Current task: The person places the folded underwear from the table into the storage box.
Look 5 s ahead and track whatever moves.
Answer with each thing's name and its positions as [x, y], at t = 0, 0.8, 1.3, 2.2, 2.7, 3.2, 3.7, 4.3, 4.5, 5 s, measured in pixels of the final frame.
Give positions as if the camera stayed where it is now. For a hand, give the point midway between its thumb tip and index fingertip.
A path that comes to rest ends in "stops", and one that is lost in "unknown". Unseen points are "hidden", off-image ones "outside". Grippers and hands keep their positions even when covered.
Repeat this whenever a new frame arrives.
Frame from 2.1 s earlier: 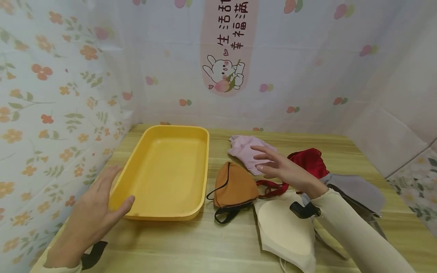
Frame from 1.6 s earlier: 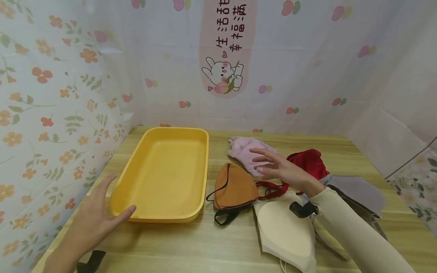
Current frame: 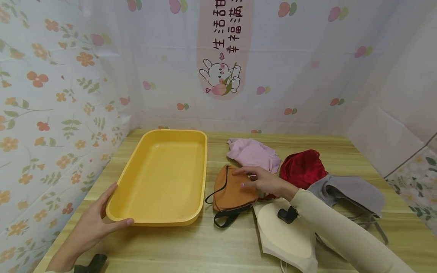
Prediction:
orange bra with black trim: [234, 191] [232, 191] [232, 190] [233, 182] [235, 173] [234, 162] [229, 156] [216, 147] [213, 146] [203, 142]
right hand: [238, 181] [240, 185] [240, 183] [242, 173] [243, 165] [244, 155] [241, 150] [229, 141] [226, 139] [216, 136]

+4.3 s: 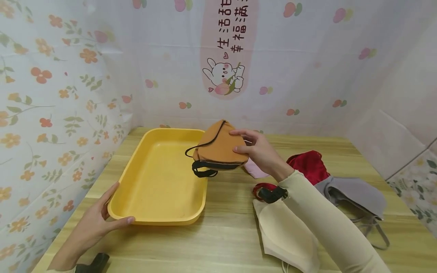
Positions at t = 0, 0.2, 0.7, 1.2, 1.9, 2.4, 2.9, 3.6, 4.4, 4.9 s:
orange bra with black trim: [220, 147] [217, 145] [207, 142] [199, 139] [187, 137] [182, 136] [179, 133] [171, 134] [170, 143] [166, 148]
right hand: [233, 141] [230, 139] [220, 136] [213, 134] [200, 132] [194, 131] [192, 128] [183, 128] [182, 139] [179, 145]

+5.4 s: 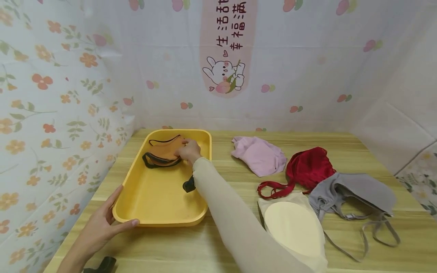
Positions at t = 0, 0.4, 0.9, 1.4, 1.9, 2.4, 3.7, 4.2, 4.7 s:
right hand: [179, 147] [179, 148] [177, 146] [179, 139] [170, 131] [204, 119] [260, 146] [263, 147] [255, 144]

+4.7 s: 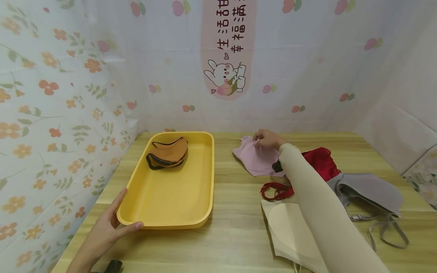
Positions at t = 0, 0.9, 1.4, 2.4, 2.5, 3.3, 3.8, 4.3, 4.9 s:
light pink bra: [258, 156] [257, 160] [257, 163] [257, 158] [256, 156] [245, 148] [233, 142] [219, 138] [203, 128]
right hand: [257, 145] [258, 153] [258, 160] [258, 151] [258, 149] [250, 138] [240, 130] [227, 125] [211, 113]

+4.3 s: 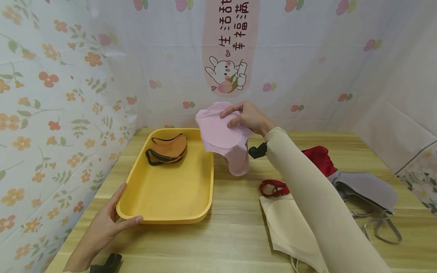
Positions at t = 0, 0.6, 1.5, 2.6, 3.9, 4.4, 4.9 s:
light pink bra: [223, 133] [207, 122] [168, 129] [164, 162] [165, 174] stops
right hand: [227, 122] [212, 110] [176, 116] [169, 153] [169, 167] [170, 168] [174, 164]

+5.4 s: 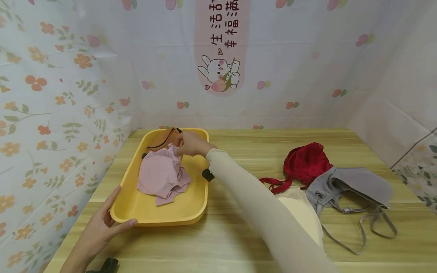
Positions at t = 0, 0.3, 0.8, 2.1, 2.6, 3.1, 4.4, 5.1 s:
dark red bra: [307, 162] [307, 162] [307, 162] [307, 162] [307, 162] [305, 164] [305, 164] [301, 154]
right hand: [178, 151] [185, 145] [206, 134] [291, 137] [307, 140] [310, 151] [308, 150] [310, 139]

